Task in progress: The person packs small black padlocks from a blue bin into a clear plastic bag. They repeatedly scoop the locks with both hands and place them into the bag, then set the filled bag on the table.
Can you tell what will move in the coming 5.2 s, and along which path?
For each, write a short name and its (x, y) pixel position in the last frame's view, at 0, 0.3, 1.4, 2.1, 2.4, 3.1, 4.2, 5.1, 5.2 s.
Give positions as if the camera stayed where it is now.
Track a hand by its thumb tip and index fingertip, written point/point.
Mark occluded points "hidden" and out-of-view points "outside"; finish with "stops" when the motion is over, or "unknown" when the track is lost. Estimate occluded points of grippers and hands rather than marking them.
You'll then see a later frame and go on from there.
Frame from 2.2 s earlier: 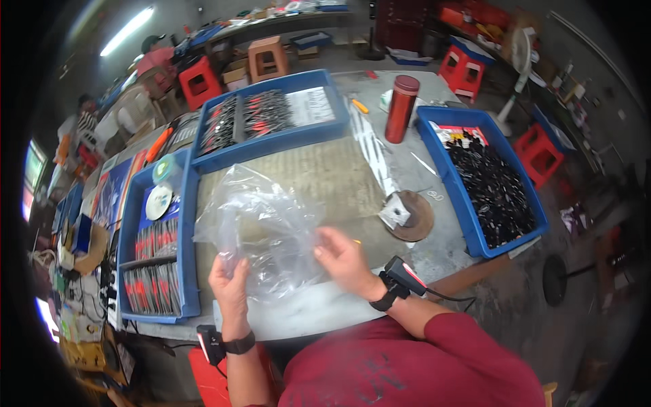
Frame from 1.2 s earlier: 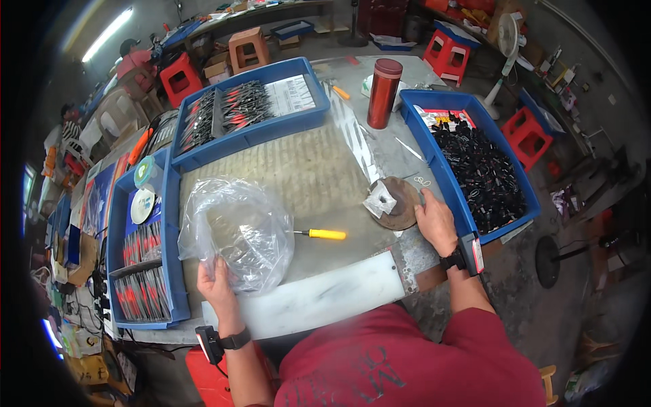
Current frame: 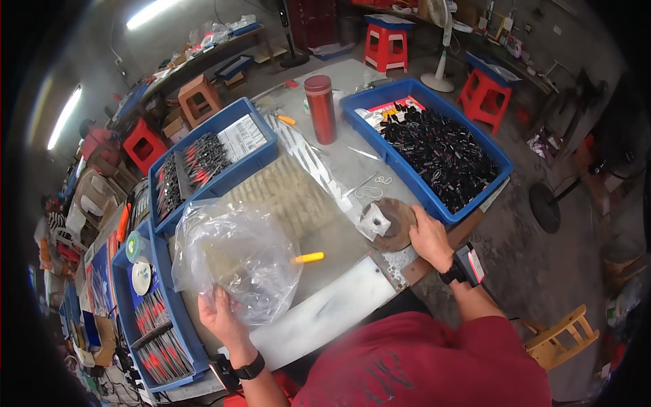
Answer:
clear plastic bag: (237, 259) (265, 218) (332, 172) (340, 173) (343, 168) (333, 158) stops
handful of black padlocks: hidden hidden hidden hidden hidden (431, 146) (406, 117) (332, 165) (335, 163)
left hand: (217, 287)/(216, 284) (238, 244)/(236, 239) (303, 180)/(304, 179) (320, 182)/(309, 176) (328, 180)/(305, 158) (431, 170)/(421, 138) (418, 133)/(404, 111) (333, 179)/(322, 164) (328, 176)/(319, 158)
right hand: (415, 226)/(414, 207) (419, 229)/(418, 209) (428, 217)/(439, 211) (421, 158)/(430, 131) (422, 156)/(418, 137) (432, 153)/(433, 131) (410, 110)/(408, 120) (343, 173)/(337, 168) (348, 180)/(340, 175)

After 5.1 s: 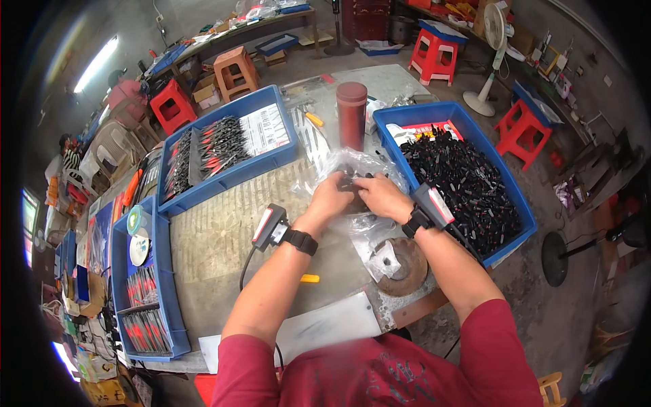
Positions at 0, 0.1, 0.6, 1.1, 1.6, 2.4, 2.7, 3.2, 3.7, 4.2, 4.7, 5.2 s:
handful of black padlocks: hidden hidden hidden hidden hidden hidden hidden hidden (452, 189) (458, 170) (458, 161) (392, 149)
left hand: (349, 195)/(342, 175) (344, 192)/(339, 170) (342, 215)/(342, 195) (330, 191)/(326, 172) (314, 182)/(311, 183) (329, 206)/(337, 182) (368, 197)/(375, 175) (447, 213)/(443, 180) (454, 209)/(446, 175) (460, 185)/(455, 154) (460, 174)/(454, 146) (400, 156)/(393, 129)
right hand: (361, 193)/(356, 185) (364, 202)/(357, 193) (387, 142)/(387, 141) (377, 161)/(380, 162) (369, 144)/(361, 135) (381, 175)/(376, 172) (411, 160)/(402, 151) (461, 171)/(471, 167) (451, 169)/(450, 181) (465, 156)/(458, 156) (463, 145)/(456, 146) (396, 129)/(389, 132)

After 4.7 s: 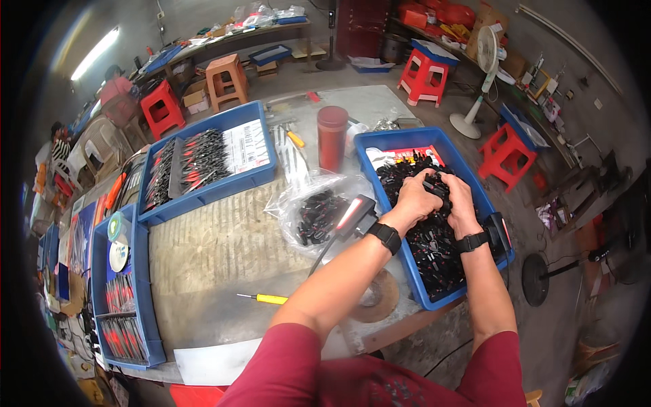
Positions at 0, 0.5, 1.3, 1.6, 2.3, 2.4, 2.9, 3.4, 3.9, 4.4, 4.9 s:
handful of black padlocks: (436, 189) (370, 176) (335, 213) hidden hidden hidden hidden hidden hidden hidden hidden
handful of black padlocks: hidden hidden hidden hidden hidden hidden (426, 202) (439, 186) (397, 170) (335, 198) (335, 209)
left hand: (438, 203)/(433, 174) (377, 184)/(373, 156) (321, 220)/(324, 206) (377, 211)/(379, 186) (419, 224)/(415, 185) (420, 227)/(415, 185) (429, 220)/(417, 189) (448, 201)/(434, 171) (408, 183)/(399, 158) (337, 208)/(330, 178) (323, 222)/(332, 206)
right hand: (443, 174)/(436, 175) (375, 156)/(368, 158) (339, 200)/(341, 196) (425, 161)/(429, 163) (427, 184)/(436, 183) (425, 189)/(433, 190) (425, 187)/(419, 195) (442, 173)/(436, 175) (399, 153)/(393, 155) (338, 181)/(332, 181) (340, 205)/(341, 200)

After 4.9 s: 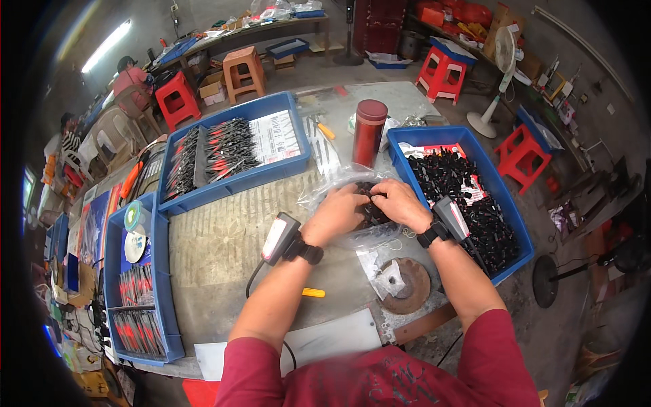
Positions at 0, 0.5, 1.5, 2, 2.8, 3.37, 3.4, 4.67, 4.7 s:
clear plastic bag: (354, 201) (356, 207) (367, 186) (374, 199) (371, 205) stops
handful of black padlocks: hidden hidden hidden hidden hidden (470, 232) (469, 231) (483, 203) (484, 202)
left hand: (357, 215)/(365, 199) (315, 200)/(312, 199) (331, 172)/(324, 161) (338, 208)/(349, 198) (465, 242)/(471, 220) (460, 257)/(460, 207) (460, 256)/(461, 205) (482, 218)/(482, 179) (483, 217)/(483, 178)
right hand: (374, 198)/(374, 193) (394, 186)/(396, 186) (416, 149)/(414, 136) (381, 226)/(374, 214) (487, 197)/(490, 195) (467, 210)/(472, 209) (466, 209)/(470, 209) (488, 186)/(483, 189) (489, 185)/(484, 188)

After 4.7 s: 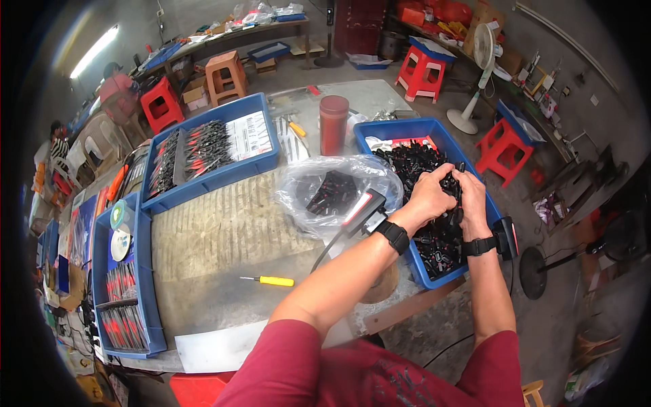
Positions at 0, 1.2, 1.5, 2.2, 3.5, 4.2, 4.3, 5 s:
handful of black padlocks: (451, 188) (344, 186) (342, 192) (346, 191) hidden hidden hidden hidden
handful of black padlocks: hidden hidden hidden hidden (429, 210) (447, 186) (442, 182) (341, 188)
left hand: (451, 203)/(450, 166) (338, 191)/(344, 157) (333, 203)/(341, 179) (322, 181)/(330, 167) (423, 225)/(420, 194) (449, 196)/(447, 165) (444, 192)/(442, 159) (344, 197)/(338, 170)
right hand: (455, 172)/(450, 175) (348, 164)/(345, 160) (348, 182)/(347, 179) (365, 184)/(353, 170) (427, 188)/(420, 199) (451, 166)/(444, 168) (445, 162)/(439, 163) (339, 170)/(334, 176)

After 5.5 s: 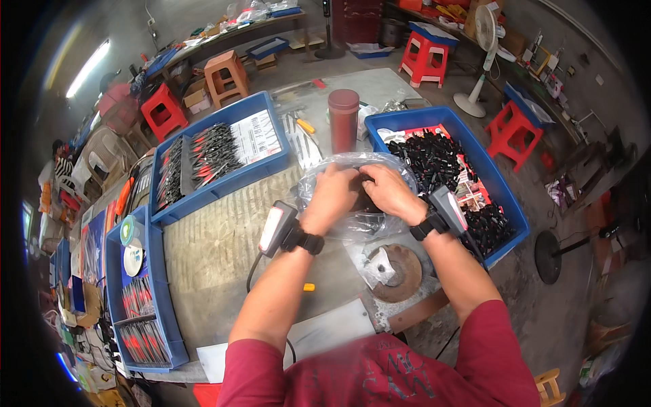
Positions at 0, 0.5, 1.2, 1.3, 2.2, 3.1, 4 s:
handful of black padlocks: hidden hidden (456, 222) (455, 219) (467, 189) (360, 186) (372, 200)
left hand: (351, 193)/(354, 175) (448, 230)/(452, 208) (451, 243)/(451, 195) (454, 239)/(450, 191) (470, 212)/(464, 161) (367, 206)/(362, 162) (354, 194)/(355, 176)
right hand: (364, 184)/(361, 171) (475, 190)/(479, 188) (455, 194)/(454, 207) (454, 190)/(450, 203) (472, 162)/(466, 165) (358, 156)/(352, 163) (381, 177)/(376, 170)

